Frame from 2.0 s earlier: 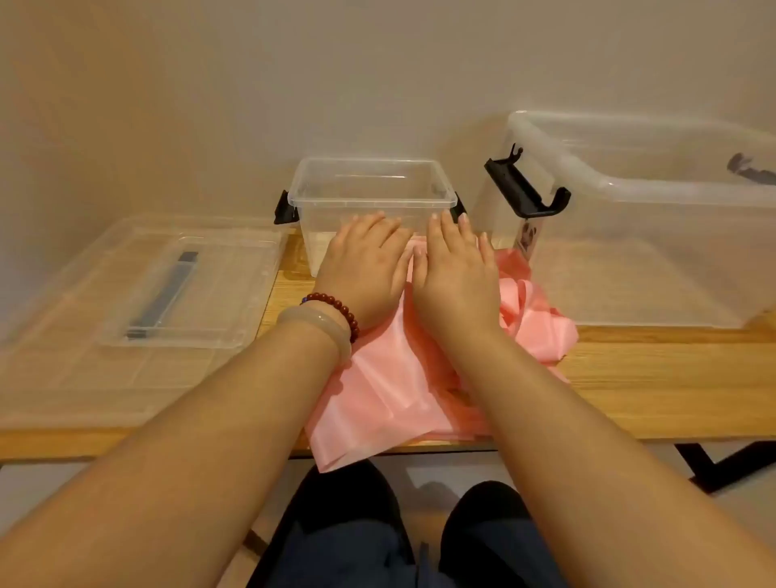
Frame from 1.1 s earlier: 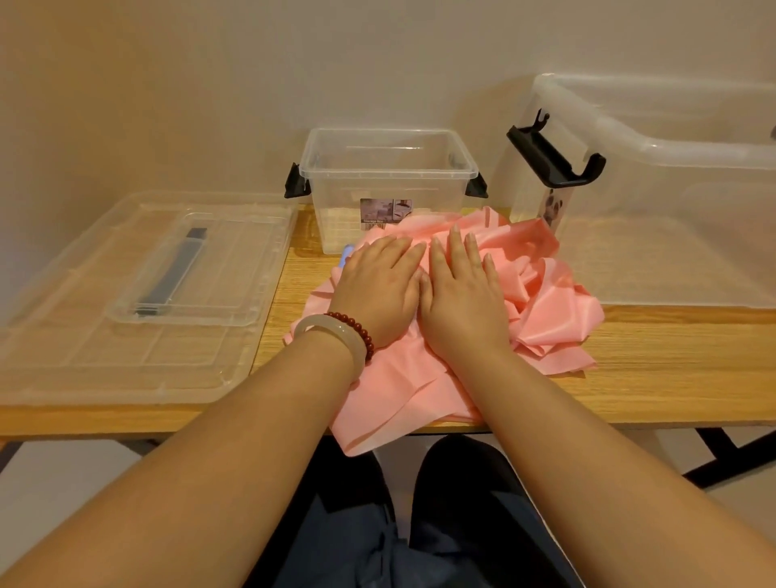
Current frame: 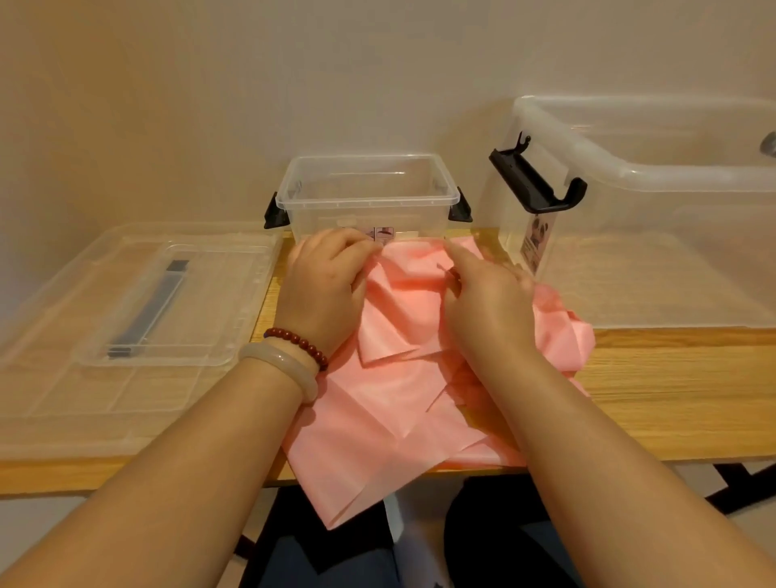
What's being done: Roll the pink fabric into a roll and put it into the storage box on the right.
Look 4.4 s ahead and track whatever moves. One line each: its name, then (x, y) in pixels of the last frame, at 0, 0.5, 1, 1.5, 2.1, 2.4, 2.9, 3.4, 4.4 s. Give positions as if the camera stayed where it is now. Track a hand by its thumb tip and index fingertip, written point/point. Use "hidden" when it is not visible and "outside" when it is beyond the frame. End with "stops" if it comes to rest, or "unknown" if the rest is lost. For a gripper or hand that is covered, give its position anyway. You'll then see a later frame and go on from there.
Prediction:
pink fabric strip: (404, 321) (399, 318) (393, 325) (389, 321) (378, 338) (372, 329) (352, 337) (351, 315) (365, 342)
left hand: (362, 257)/(374, 246) (342, 247)/(357, 230) (343, 216)/(354, 215) (384, 246)/(374, 215) (371, 245)/(377, 238) (340, 228)/(356, 235) (338, 238)/(340, 249) (349, 274)/(337, 275) (359, 235)/(352, 187)
right hand: (459, 276)/(443, 235) (453, 274)/(445, 246) (453, 243)/(435, 237) (448, 204)/(432, 205) (407, 230)/(397, 230) (422, 228)/(428, 223) (480, 237)/(462, 210) (487, 168)/(471, 188) (432, 215)/(413, 216)

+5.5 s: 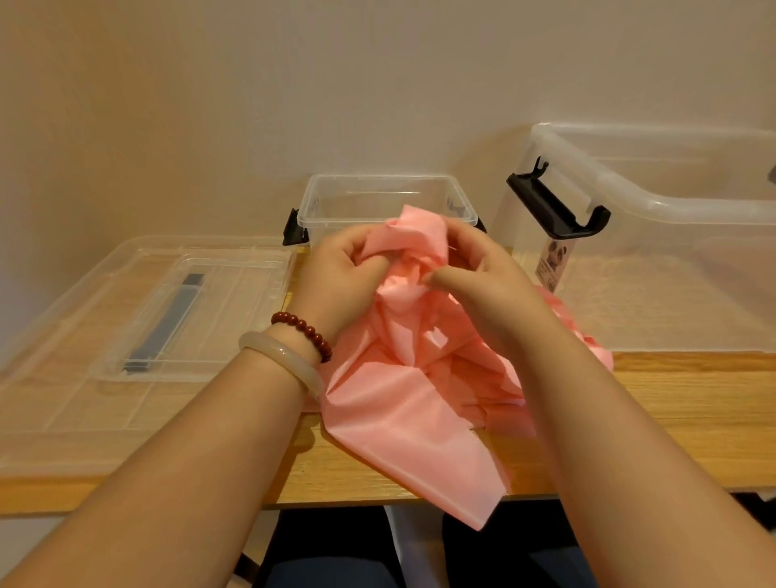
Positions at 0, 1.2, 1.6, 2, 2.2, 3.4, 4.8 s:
pink fabric strip: (398, 352) (390, 292) (381, 313) (382, 319) (388, 321) (381, 326) (388, 332)
left hand: (388, 257)/(405, 229) (368, 179)/(361, 143) (344, 191)/(350, 188) (379, 217)/(352, 178) (372, 235)/(363, 209) (332, 221)/(340, 209) (337, 226)/(359, 239)
right hand: (425, 281)/(417, 223) (408, 169)/(395, 142) (387, 221)/(397, 173) (388, 206)/(396, 199) (418, 226)/(433, 212) (423, 225)/(431, 200) (409, 218)/(401, 212)

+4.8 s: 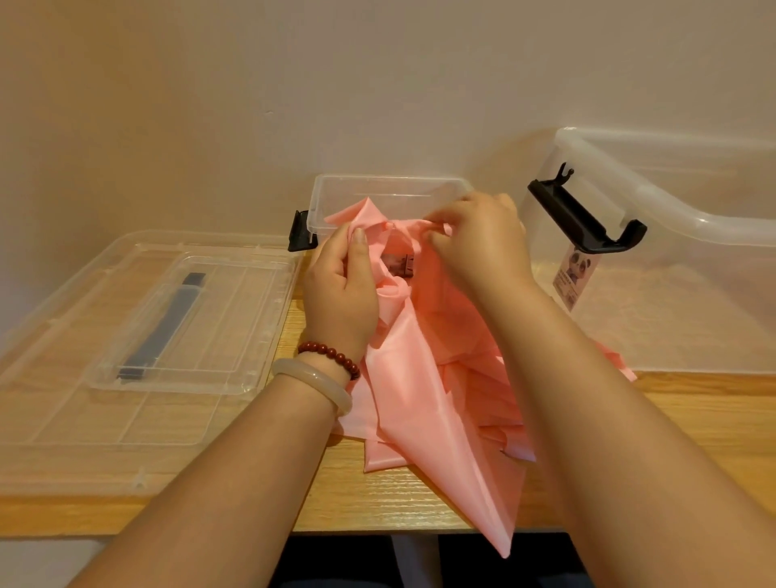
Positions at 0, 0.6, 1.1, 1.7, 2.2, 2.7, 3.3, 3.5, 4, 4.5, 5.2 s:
pink fabric strip: (404, 346) (396, 346) (398, 335) (415, 349) (403, 341) (410, 334) (409, 335) (414, 336) (419, 340) (407, 332) (398, 342)
left hand: (355, 232)/(378, 246) (351, 224)/(384, 226) (361, 224)/(387, 267) (403, 261)/(401, 259) (395, 228)/(390, 248) (352, 215)/(348, 178) (373, 226)/(331, 164) (366, 204)/(354, 178) (414, 246)/(410, 253) (354, 185)/(339, 181) (380, 249)/(341, 249)
right hand: (429, 224)/(420, 217) (422, 198)/(426, 227) (429, 201)/(427, 181) (465, 240)/(458, 264) (429, 219)/(436, 248) (475, 233)/(476, 196) (457, 206)/(468, 148) (482, 220)/(480, 189) (452, 228)/(435, 232) (466, 193)/(481, 211) (430, 261)/(445, 253)

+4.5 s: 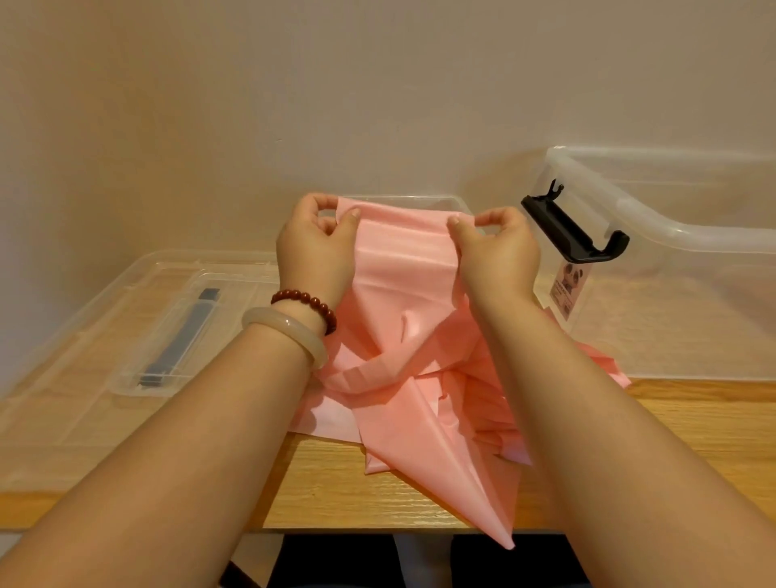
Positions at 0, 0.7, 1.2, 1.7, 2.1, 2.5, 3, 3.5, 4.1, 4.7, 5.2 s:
pink fabric strip: (404, 339) (396, 349) (404, 334) (402, 316) (390, 339) (381, 340) (384, 344) (407, 340) (400, 345) (406, 313) (403, 343)
left hand: (352, 204)/(338, 201) (377, 262)/(342, 262) (389, 248)/(382, 257) (359, 189)/(356, 193) (347, 210)/(334, 203) (346, 262)/(330, 266) (359, 269)/(329, 260) (379, 243)/(393, 259) (360, 229)/(373, 220) (369, 204)/(335, 207) (366, 279)/(360, 283)
right hand: (456, 209)/(471, 225) (425, 273)/(440, 265) (435, 272)/(438, 203) (477, 216)/(496, 209) (450, 225)/(463, 220) (446, 244)/(442, 253) (428, 247)/(424, 263) (447, 259)/(467, 193) (448, 235)/(454, 238) (475, 204)/(452, 197) (436, 280)/(456, 281)

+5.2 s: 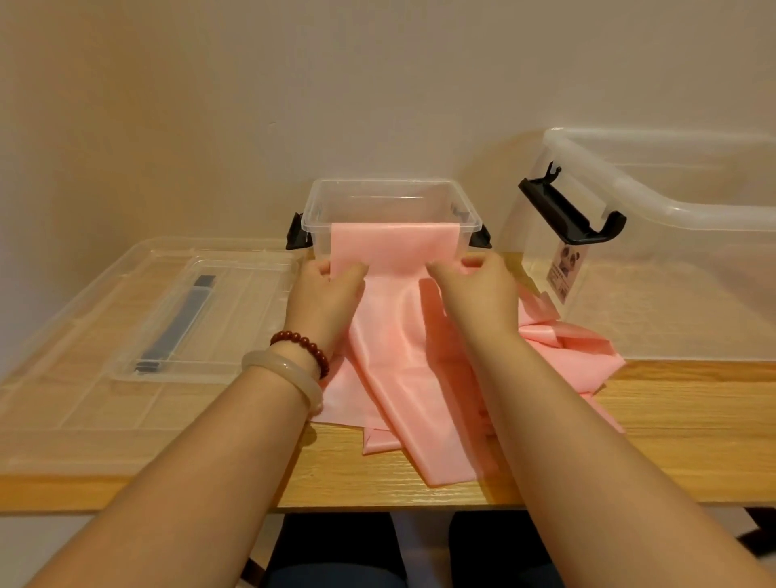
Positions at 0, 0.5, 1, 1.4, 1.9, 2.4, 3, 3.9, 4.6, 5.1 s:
pink fabric strip: (400, 327) (396, 293) (406, 303) (404, 297) (406, 305) (411, 312) (411, 313) (409, 308) (412, 307) (410, 302)
left hand: (362, 264)/(356, 267) (349, 202)/(340, 230) (357, 289)/(361, 299) (356, 303)/(338, 277) (422, 377)/(418, 352) (395, 342)/(403, 346) (383, 341)/(387, 337) (379, 313)/(385, 310) (363, 326)/(382, 313) (367, 316)/(374, 310)
right hand: (433, 264)/(452, 265) (458, 204)/(464, 189) (457, 285)/(459, 263) (432, 298)/(440, 305) (422, 374)/(422, 341) (445, 339)/(440, 338) (454, 327)/(451, 318) (468, 306)/(464, 307) (472, 326)/(453, 321) (460, 311)/(457, 315)

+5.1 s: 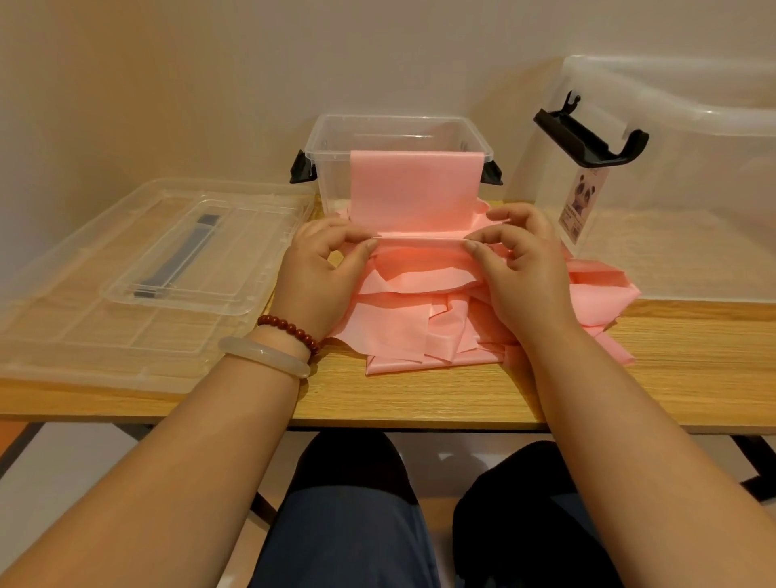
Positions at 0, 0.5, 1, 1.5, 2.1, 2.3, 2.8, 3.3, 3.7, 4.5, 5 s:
left hand: (372, 242)/(379, 234) (366, 253)/(394, 251) (374, 242)/(381, 238) (363, 248)/(382, 241) (372, 244)/(384, 245) (373, 242)/(384, 233) (371, 244)/(383, 239) (377, 245)/(387, 240) (373, 239)/(380, 228) (377, 228)/(389, 220) (377, 230)/(389, 223)
right hand: (468, 239)/(465, 243) (472, 236)/(471, 241) (473, 240)/(473, 244) (470, 238)/(471, 243) (470, 240)/(469, 246) (478, 235)/(480, 223) (476, 237)/(473, 240) (470, 248)/(467, 239) (481, 235)/(480, 225) (472, 236)/(471, 231) (480, 232)/(476, 227)

